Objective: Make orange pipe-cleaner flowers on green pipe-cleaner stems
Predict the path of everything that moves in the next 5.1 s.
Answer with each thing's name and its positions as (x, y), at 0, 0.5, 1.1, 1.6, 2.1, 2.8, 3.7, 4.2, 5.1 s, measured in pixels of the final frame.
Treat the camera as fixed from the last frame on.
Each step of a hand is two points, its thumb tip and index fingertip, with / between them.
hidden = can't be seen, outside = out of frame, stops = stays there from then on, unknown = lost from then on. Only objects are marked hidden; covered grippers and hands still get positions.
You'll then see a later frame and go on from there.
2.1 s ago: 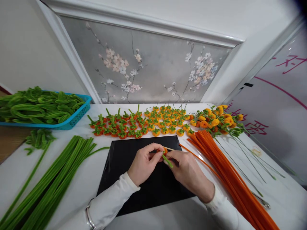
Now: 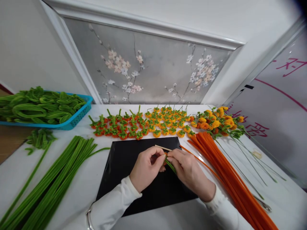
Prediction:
orange pipe-cleaner flower with green stem: (167, 160) (164, 160) (163, 153) (165, 155) (165, 156) (163, 156) (166, 155) (167, 158) (164, 153)
left hand: (167, 155)/(165, 160) (167, 151)/(164, 157) (163, 149)/(160, 154) (164, 155)/(167, 150) (167, 156)/(169, 155) (164, 153)/(167, 152) (162, 153)/(166, 152) (166, 153)/(167, 155) (165, 151)/(167, 150)
right hand: (170, 156)/(167, 163) (172, 156)/(167, 159) (163, 161)/(166, 162) (167, 157)/(170, 155) (168, 155)/(169, 153) (169, 157)/(167, 155) (170, 154)/(169, 161) (173, 156)/(166, 159) (168, 158)/(166, 154)

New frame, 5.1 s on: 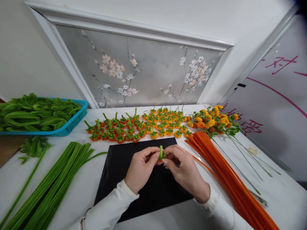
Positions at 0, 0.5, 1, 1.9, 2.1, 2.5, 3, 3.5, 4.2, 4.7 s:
left hand: (162, 153)/(164, 152) (164, 158)/(164, 150) (163, 156)/(163, 151) (159, 155)/(163, 148) (161, 156)/(165, 150) (160, 156)/(164, 149) (156, 156)/(161, 140) (162, 156)/(163, 146) (160, 159)/(165, 154) (158, 163)/(161, 166)
right hand: (165, 159)/(163, 156) (169, 157)/(166, 153) (166, 155)/(165, 152) (166, 154)/(164, 146) (169, 155)/(161, 159) (169, 155)/(164, 158) (168, 153)/(164, 152) (166, 153)/(166, 154) (168, 154)/(164, 158) (166, 159)/(162, 162)

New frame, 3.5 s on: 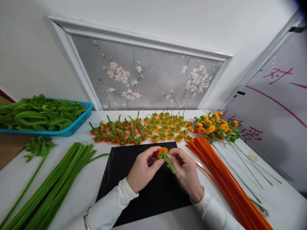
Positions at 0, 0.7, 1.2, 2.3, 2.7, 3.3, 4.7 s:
orange pipe-cleaner flower with green stem: (164, 155) (162, 158) (161, 163) (161, 155) (162, 153) (164, 158) (166, 156)
left hand: (163, 159)/(164, 149) (162, 162)/(167, 157) (160, 165)/(163, 169) (160, 156)/(161, 161) (158, 158)/(163, 145) (166, 166)/(166, 147) (166, 160)/(167, 150)
right hand: (168, 156)/(167, 157) (170, 157)/(166, 161) (168, 162)/(163, 165) (169, 157)/(168, 161) (163, 160)/(163, 162) (165, 161)/(162, 163) (170, 160)/(166, 152)

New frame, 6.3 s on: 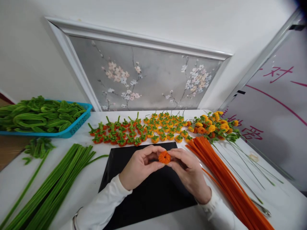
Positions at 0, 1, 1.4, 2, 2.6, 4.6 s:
orange pipe-cleaner flower with green stem: (165, 157) (162, 157) (162, 155) (159, 152) (156, 154) (101, 145)
left hand: (165, 165)/(166, 153) (163, 161)/(162, 153) (163, 161)/(163, 150) (160, 160)/(160, 148) (157, 163)/(159, 151) (142, 150)/(145, 145)
right hand: (169, 162)/(166, 155) (165, 162)/(162, 154) (165, 160)/(162, 152) (164, 160)/(163, 143) (155, 159)/(152, 161) (128, 160)/(120, 156)

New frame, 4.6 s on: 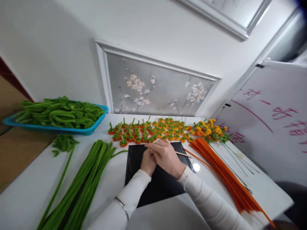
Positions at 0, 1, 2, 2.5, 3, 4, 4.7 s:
orange pipe cleaner: (204, 163) (204, 163) (234, 172) (235, 178) (207, 157) (200, 173) (199, 172)
orange pipe cleaner: hidden hidden hidden hidden (206, 156) (157, 186) (157, 184)
left hand: (159, 144)/(159, 141) (167, 150)/(165, 147) (168, 152)/(166, 150) (166, 154)/(167, 154) (175, 144)/(176, 144) (169, 151)/(167, 150) (169, 151)/(168, 158)
right hand: (152, 149)/(145, 146) (194, 155)/(189, 154) (208, 148)/(204, 148) (212, 147)/(210, 147) (192, 147)/(188, 151) (170, 152)/(168, 157) (173, 153)/(165, 153)

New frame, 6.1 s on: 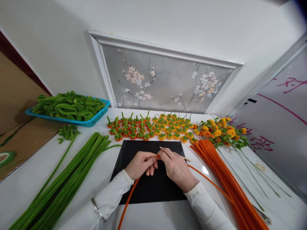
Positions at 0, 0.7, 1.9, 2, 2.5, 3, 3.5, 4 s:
orange pipe cleaner: (199, 172) (197, 157) (196, 151) (196, 154) (189, 160) (192, 163) (184, 188) (196, 162)
orange pipe cleaner: (131, 191) (133, 191) (129, 188) (134, 174) (106, 178) (101, 182) (116, 161) (92, 188)
left hand: (160, 158)/(158, 167) (159, 159)/(159, 165) (160, 160)/(158, 167) (159, 160)/(160, 166) (155, 156)/(155, 164) (157, 159)/(157, 165) (155, 158)/(160, 159) (158, 151)/(159, 165)
right hand: (165, 158)/(157, 154) (163, 158)/(159, 157) (161, 160)/(161, 162) (164, 158)/(164, 164) (163, 156)/(159, 154) (162, 159)/(160, 162) (160, 163)/(164, 169) (164, 157)/(159, 159)

